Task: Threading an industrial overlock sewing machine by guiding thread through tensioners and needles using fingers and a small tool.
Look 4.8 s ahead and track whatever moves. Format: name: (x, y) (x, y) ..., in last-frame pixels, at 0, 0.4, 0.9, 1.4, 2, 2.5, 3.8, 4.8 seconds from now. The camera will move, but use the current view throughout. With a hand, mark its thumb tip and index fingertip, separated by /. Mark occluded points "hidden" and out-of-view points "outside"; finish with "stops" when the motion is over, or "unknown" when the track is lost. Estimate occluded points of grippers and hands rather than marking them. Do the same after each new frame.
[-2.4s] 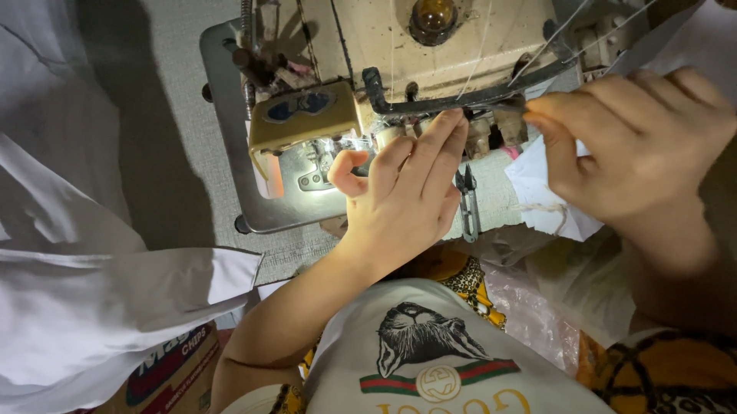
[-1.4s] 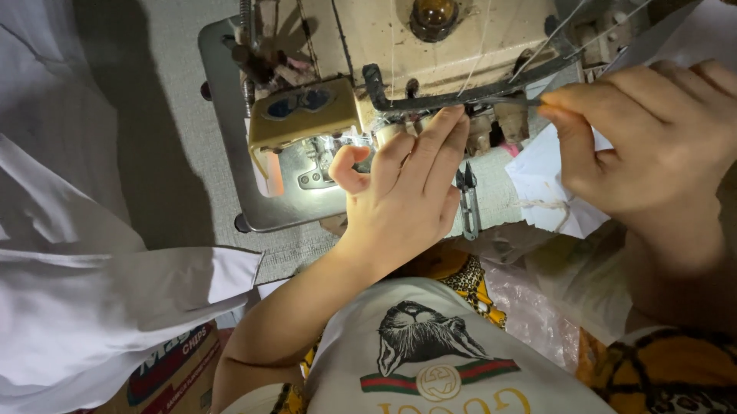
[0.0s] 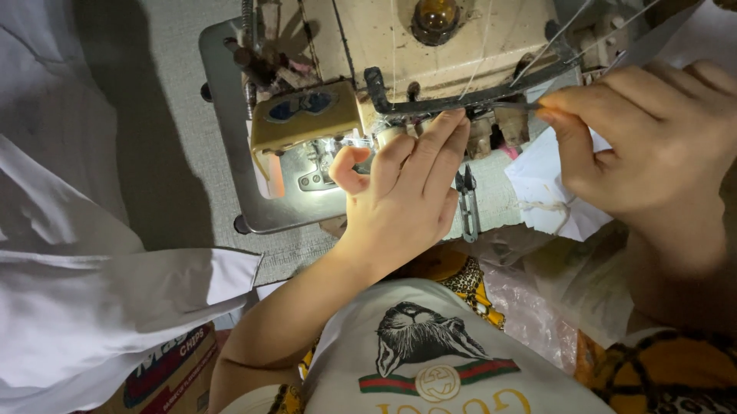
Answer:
metal tweezers: (527, 106) (526, 105) (530, 106) (531, 108) (530, 109) (519, 109) (523, 107) (536, 120)
left hand: (431, 174)/(459, 126) (433, 173)/(459, 124) (430, 173)/(462, 125) (432, 175)/(460, 125) (435, 169)/(459, 124) (425, 160)/(456, 127) (425, 157)/(456, 139) (425, 174)/(459, 121)
right hand: (551, 89)/(548, 102) (547, 88)/(548, 103) (548, 90)/(550, 106) (554, 94)/(553, 108) (557, 95)/(554, 110) (542, 104)/(542, 111) (547, 93)/(545, 108) (487, 148)/(527, 107)

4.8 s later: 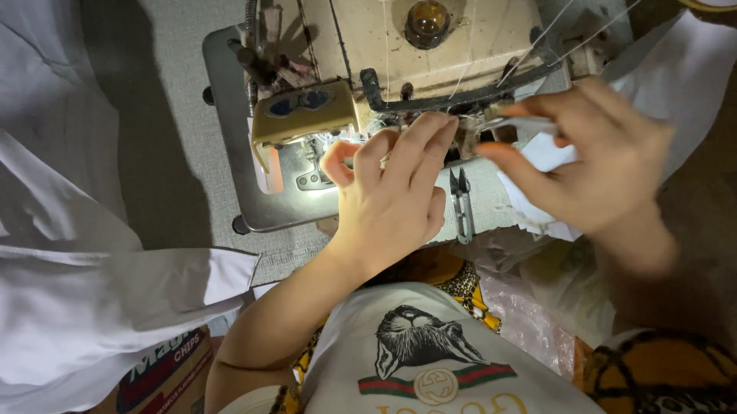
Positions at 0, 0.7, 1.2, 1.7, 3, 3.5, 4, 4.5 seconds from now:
metal tweezers: (524, 122) (570, 91) (533, 114) (709, 100) (524, 105) (549, 100) (526, 110) (524, 113)
white sewing thread: (455, 91) (459, 89) (464, 86) (465, 91) (476, 90) stops
right hand: (477, 148)/(515, 109) (546, 110)/(588, 82) (556, 93)/(553, 107) (716, 152)/(701, 140) (546, 89)/(540, 105) (559, 89)/(561, 91) (535, 99)/(542, 103) (537, 105)/(553, 114)

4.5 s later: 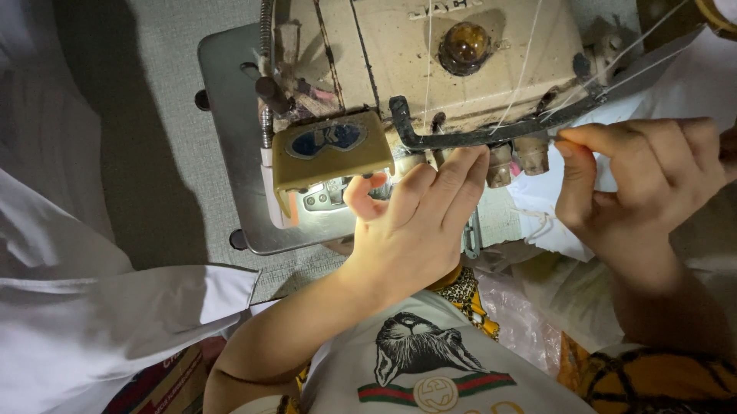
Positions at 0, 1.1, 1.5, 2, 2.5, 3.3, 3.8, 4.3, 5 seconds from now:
metal tweezers: (550, 138) (553, 140) (533, 140) (548, 138) (541, 136) (565, 150) (549, 145) stops
white sewing thread: (504, 116) (507, 116) (506, 115) (506, 116) (507, 114) (521, 128) (520, 132) (518, 130) (514, 130)
left hand: (431, 200)/(475, 158) (434, 197)/(476, 160) (432, 196)/(476, 159) (436, 196)/(476, 158) (433, 200)/(476, 158) (447, 198)/(480, 167) (452, 195)/(481, 161) (446, 193)/(482, 166) (451, 197)/(482, 163)
right hand: (567, 132)/(582, 140) (575, 131)/(574, 139) (558, 135)/(570, 139) (566, 127)/(569, 131) (565, 127)/(559, 132) (588, 137)/(585, 143) (587, 140)/(579, 144) (592, 138)/(576, 142) (585, 130)/(577, 140)

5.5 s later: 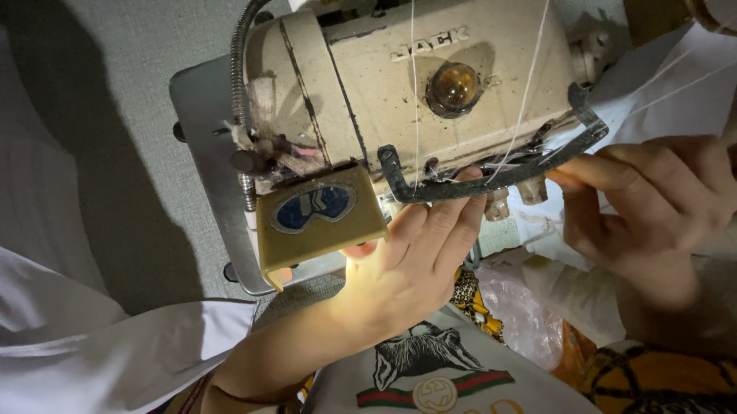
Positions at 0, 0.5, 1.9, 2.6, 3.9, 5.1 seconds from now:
metal tweezers: (541, 169) (544, 169) (544, 172) (545, 172) (553, 175) (469, 232)
white sewing thread: (504, 159) (497, 157) (498, 158) (493, 157) (490, 157) (473, 147)
left hand: (446, 239)/(474, 199) (431, 242)/(473, 198) stops
right hand: (566, 160)/(570, 165) (572, 163)/(564, 162) (590, 169)/(565, 163) (577, 161)/(561, 163) (594, 166)/(575, 168) (467, 203)/(469, 212)

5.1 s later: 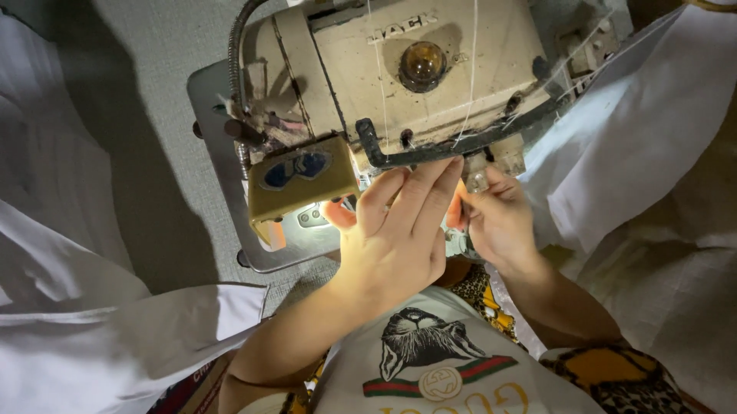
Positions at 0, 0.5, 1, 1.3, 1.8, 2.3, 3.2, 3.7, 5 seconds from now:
metal tweezers: (466, 213) hidden hidden hidden (590, 180) (578, 166) (516, 209) (541, 178) (468, 219)
white sewing thread: (463, 127) (466, 133) (466, 132) (463, 130) (457, 128) (453, 128) (454, 128) (459, 140) (457, 168)
left hand: (423, 212)/(454, 164) (423, 212)/(456, 166) (420, 214)/(458, 166) (420, 214)/(457, 166) (412, 218)/(457, 170) (412, 227)/(454, 171) stops
right hand: (465, 185)/(466, 193) (462, 190)/(460, 201) (471, 184)/(466, 195) (468, 187)/(468, 196) (583, 175)/(590, 180) (577, 156)/(579, 158) (499, 202)/(503, 195) (539, 179)/(555, 174) (466, 193)/(467, 203)

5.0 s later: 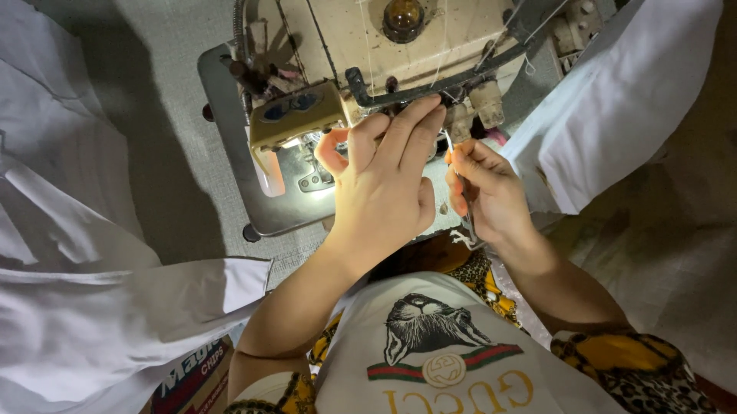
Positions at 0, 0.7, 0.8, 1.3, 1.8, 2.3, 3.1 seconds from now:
metal tweezers: (459, 178) (498, 185) (487, 180) (451, 178) (449, 195) (454, 189) (481, 211)
white sewing thread: (444, 122) (471, 111) (466, 116) (436, 155) (423, 166) (412, 147) (413, 200)
left hand: (403, 175)/(438, 113) (403, 175)/(438, 115) (403, 175)/(438, 115) (400, 173)/(437, 114) (409, 203)/(419, 178) (415, 157)/(421, 164) (404, 223)/(412, 233)
right hand: (456, 152)/(458, 163) (500, 169)/(496, 174) (487, 167)/(489, 179) (441, 177)/(434, 181) (444, 188)/(441, 194) (454, 194)/(461, 189) (451, 210)/(444, 210)

